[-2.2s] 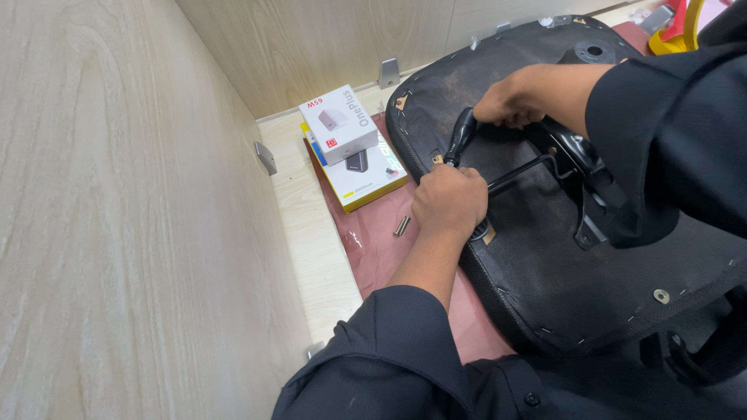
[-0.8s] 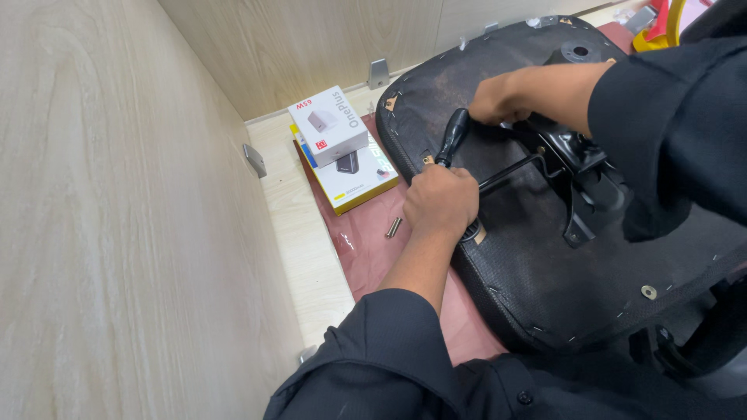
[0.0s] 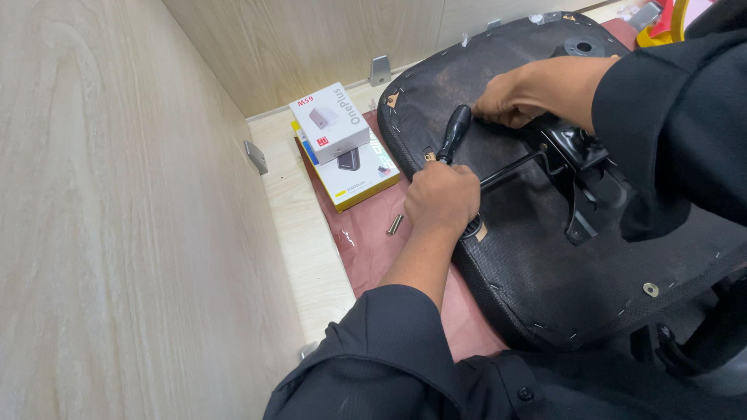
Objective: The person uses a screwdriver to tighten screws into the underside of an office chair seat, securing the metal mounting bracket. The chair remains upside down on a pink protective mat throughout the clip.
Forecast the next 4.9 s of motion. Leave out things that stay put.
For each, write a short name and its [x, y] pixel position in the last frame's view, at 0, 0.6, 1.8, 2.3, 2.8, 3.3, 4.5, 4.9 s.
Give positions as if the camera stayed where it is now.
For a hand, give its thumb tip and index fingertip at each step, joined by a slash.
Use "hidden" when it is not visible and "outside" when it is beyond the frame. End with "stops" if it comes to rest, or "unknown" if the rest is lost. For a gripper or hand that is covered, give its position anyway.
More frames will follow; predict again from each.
right hand: [472, 104]/[487, 118] [477, 108]/[499, 114] [474, 118]/[492, 109] [482, 117]/[490, 107] [492, 119]/[487, 112] [473, 109]/[494, 98] [480, 117]/[491, 108] [480, 116]/[494, 111]

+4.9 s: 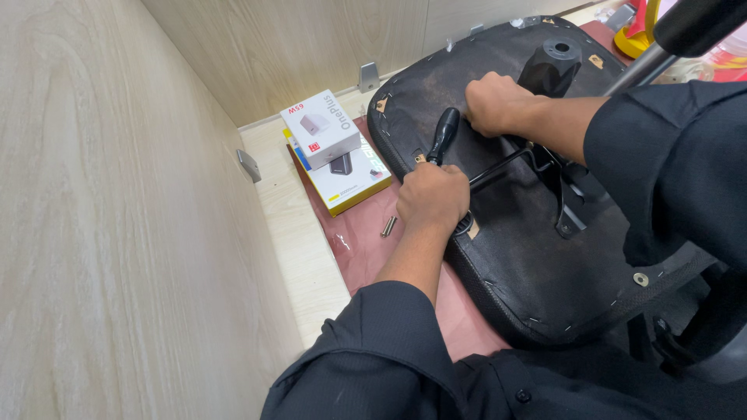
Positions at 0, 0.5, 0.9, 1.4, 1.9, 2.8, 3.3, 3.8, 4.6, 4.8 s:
right hand: [467, 118]/[480, 113] [484, 120]/[479, 119] [466, 118]/[481, 114] [462, 115]/[483, 113] [482, 124]/[473, 115] [461, 110]/[487, 113] [466, 115]/[483, 114] [477, 121]/[487, 118] [475, 118]/[489, 120] [473, 115]/[481, 113]

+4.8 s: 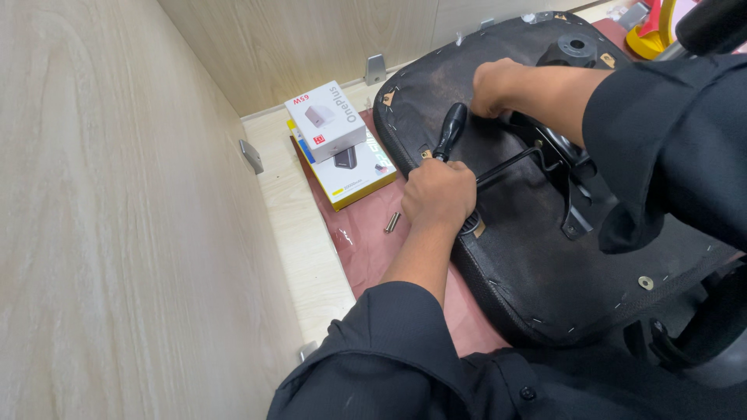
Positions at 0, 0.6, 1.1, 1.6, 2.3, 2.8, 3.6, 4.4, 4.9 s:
black-handled screwdriver: [447, 140] [448, 140] [446, 139] [448, 140] [447, 140] [445, 140] [450, 137] [466, 120] [544, 70]
left hand: [453, 163]/[443, 182] [454, 163]/[444, 181] [453, 163]/[443, 180] [454, 162]/[442, 179] [452, 163]/[443, 180] [453, 163]/[441, 180] [455, 159]/[440, 177] [472, 153]/[455, 161] [472, 162]/[450, 170]
right hand: [482, 110]/[491, 109] [489, 112]/[491, 110] [481, 113]/[486, 105] [474, 112]/[488, 106] [486, 117]/[485, 113] [470, 113]/[489, 105] [463, 77]/[487, 94] [464, 89]/[490, 66] [555, 38]/outside

